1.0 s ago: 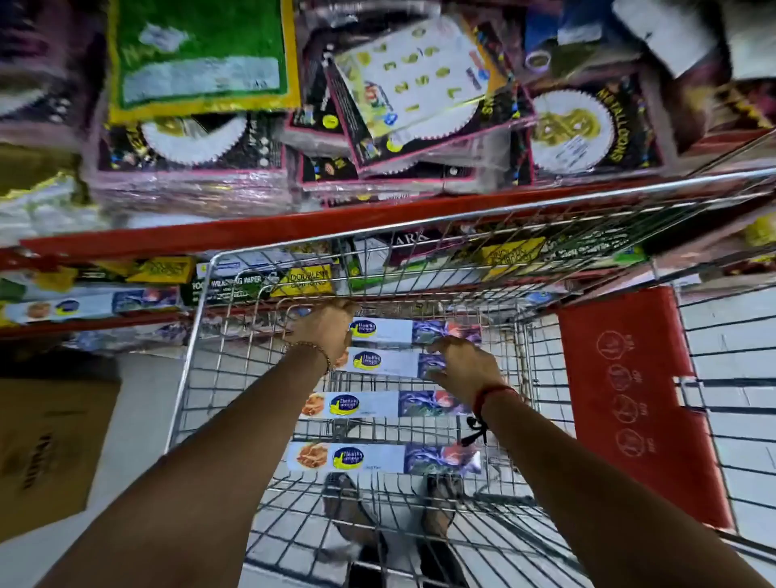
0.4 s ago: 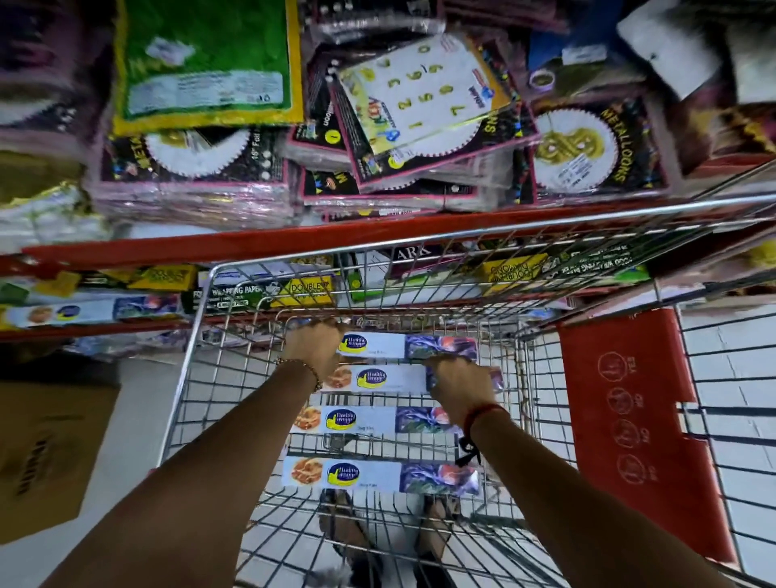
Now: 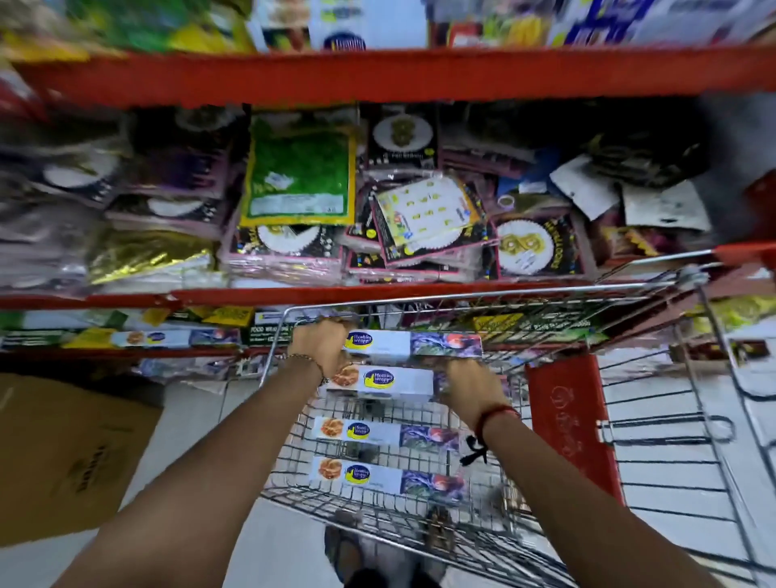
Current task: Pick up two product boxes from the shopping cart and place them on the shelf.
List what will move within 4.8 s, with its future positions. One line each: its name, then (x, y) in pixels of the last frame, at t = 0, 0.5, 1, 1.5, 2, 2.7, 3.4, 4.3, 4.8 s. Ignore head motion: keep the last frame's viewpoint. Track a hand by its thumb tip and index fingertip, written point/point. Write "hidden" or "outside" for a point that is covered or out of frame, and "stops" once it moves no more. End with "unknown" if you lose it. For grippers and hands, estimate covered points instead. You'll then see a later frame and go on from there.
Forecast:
long white food wrap box: (394, 344) (378, 244) (349, 12) outside outside outside stops
long white food wrap box: (415, 382) (419, 324) (396, 220) (401, 190) (402, 187) (393, 55) outside outside outside
left hand: (341, 350)/(340, 335) (300, 245)/(307, 204) (253, 21)/outside outside outside outside outside outside (328, 31)/outside
right hand: (447, 388)/(451, 378) (473, 316)/(454, 282) (458, 234)/(434, 195) (456, 206)/(441, 171) (456, 198)/(437, 168) (456, 72)/(438, 23) outside outside (407, 23)/outside

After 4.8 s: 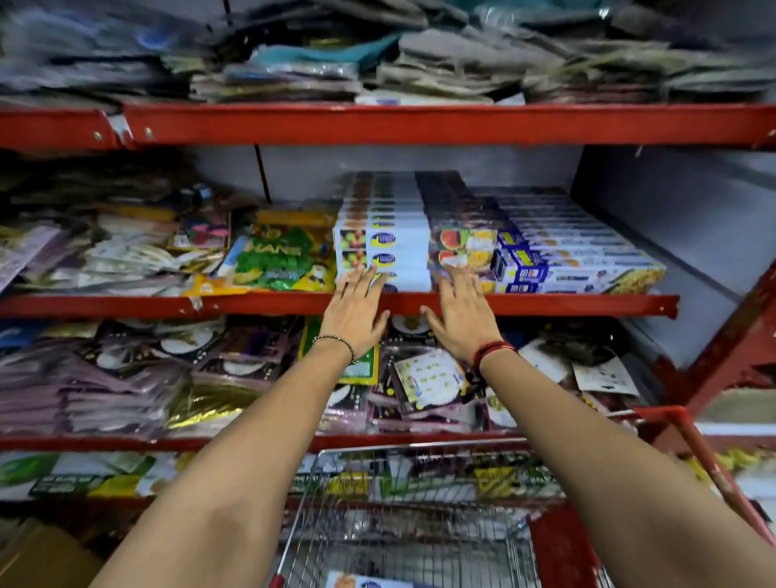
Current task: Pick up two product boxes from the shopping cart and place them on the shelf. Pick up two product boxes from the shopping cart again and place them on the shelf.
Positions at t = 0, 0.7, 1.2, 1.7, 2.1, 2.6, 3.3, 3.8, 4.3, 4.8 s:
long white food wrap box: (390, 583) (390, 583) outside (400, 573) (408, 499) (394, 374) (407, 284) stops
long white food wrap box: hidden outside outside outside (411, 555) (416, 431) (418, 370) (415, 366) (421, 308) (413, 258)
left hand: (386, 314)/(382, 277) (366, 560)/(380, 524) outside outside/(359, 565) (345, 494)/(360, 474) (334, 371)/(350, 348) (351, 284)/(370, 271) (363, 280)/(379, 265) (375, 272)/(365, 271) (353, 273)/(357, 248)
right hand: (424, 313)/(438, 281) (426, 584)/(430, 571) outside outside (452, 561)/(446, 530) (463, 439)/(448, 405) (459, 383)/(452, 357) (454, 376)/(446, 352) (459, 320)/(453, 292) (446, 270)/(443, 250)

